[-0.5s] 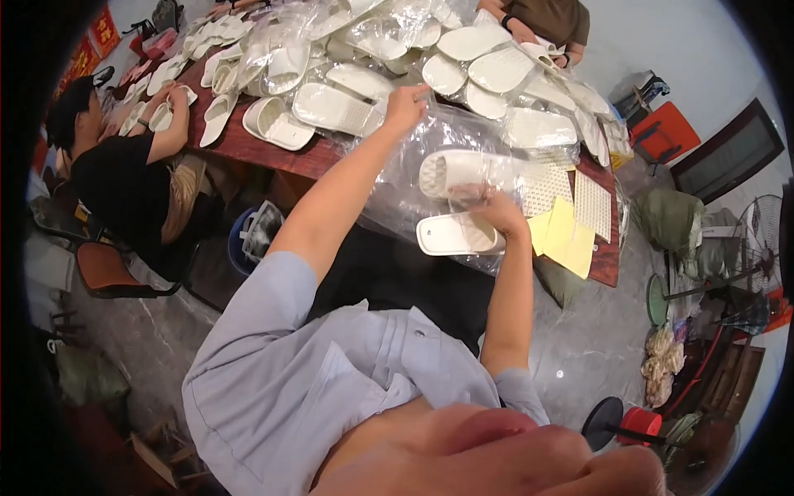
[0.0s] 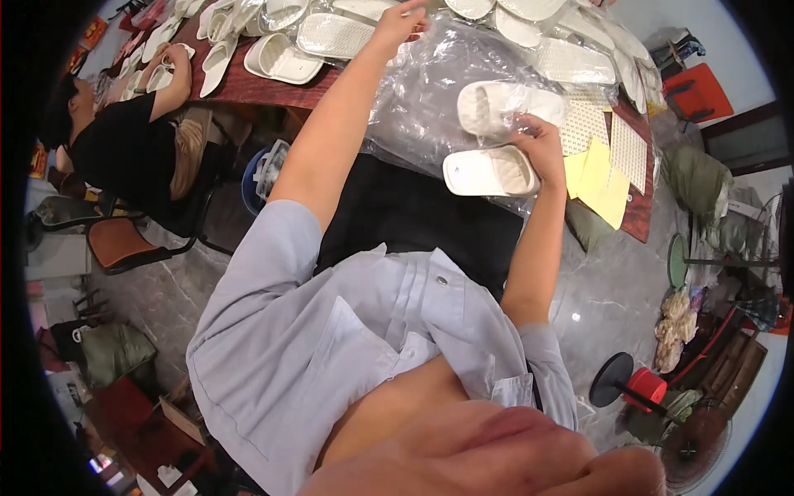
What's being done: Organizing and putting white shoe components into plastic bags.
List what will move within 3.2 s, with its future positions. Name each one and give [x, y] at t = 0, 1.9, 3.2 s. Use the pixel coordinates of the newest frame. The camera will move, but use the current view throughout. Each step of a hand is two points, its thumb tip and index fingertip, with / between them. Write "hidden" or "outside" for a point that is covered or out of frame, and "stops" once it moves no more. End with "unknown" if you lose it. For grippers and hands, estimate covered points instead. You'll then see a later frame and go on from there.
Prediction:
pair of white slippers: [502, 139] [590, 139] [590, 139]
clear plastic bag: [434, 99] [380, 78] [461, 106]
left hand: [425, 15]/[425, 2] [408, 91]/[430, 70] [417, 61]/[416, 47]
right hand: [509, 139]/[506, 122] [507, 143]/[498, 114] [543, 154]/[540, 129]

